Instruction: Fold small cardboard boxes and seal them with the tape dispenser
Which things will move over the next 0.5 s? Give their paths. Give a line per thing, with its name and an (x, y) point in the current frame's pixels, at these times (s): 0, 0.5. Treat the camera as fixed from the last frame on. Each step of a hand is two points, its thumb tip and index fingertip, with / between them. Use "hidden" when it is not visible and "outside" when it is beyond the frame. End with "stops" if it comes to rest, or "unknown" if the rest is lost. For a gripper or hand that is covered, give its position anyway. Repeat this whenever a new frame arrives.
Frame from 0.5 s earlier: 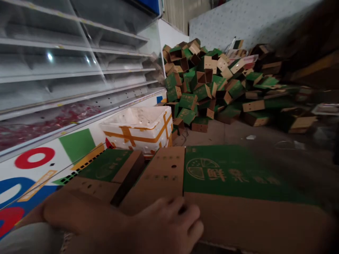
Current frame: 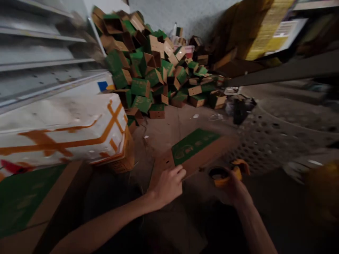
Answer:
small green and brown cardboard box: (190, 157) (177, 191)
left hand: (178, 179)/(182, 180) (172, 201)/(171, 201)

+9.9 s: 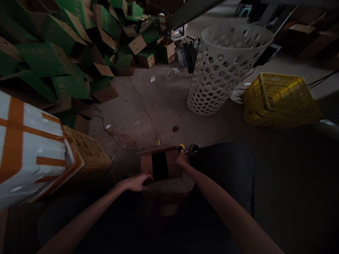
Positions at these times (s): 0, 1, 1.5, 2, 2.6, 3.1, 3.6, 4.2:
yellow tape dispenser: (184, 150) hidden hidden (162, 131) (170, 138) (169, 141) (163, 152) (166, 149)
left hand: (151, 188)/(153, 180) (147, 179)/(152, 178) (151, 170)/(144, 166) (150, 165)/(145, 163) (155, 162)/(149, 159) (155, 163)/(150, 157) unknown

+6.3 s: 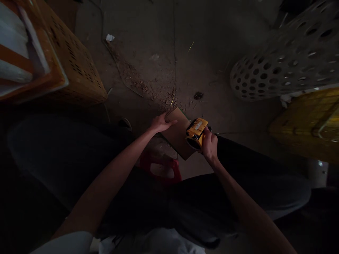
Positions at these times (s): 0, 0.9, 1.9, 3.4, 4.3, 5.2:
yellow tape dispenser: (197, 133) (189, 131) (182, 126) (175, 121) (181, 115) (167, 91)
right hand: (204, 127)/(200, 138) (198, 127)/(197, 139) (191, 122)/(192, 134) (181, 115)/(183, 126) unknown

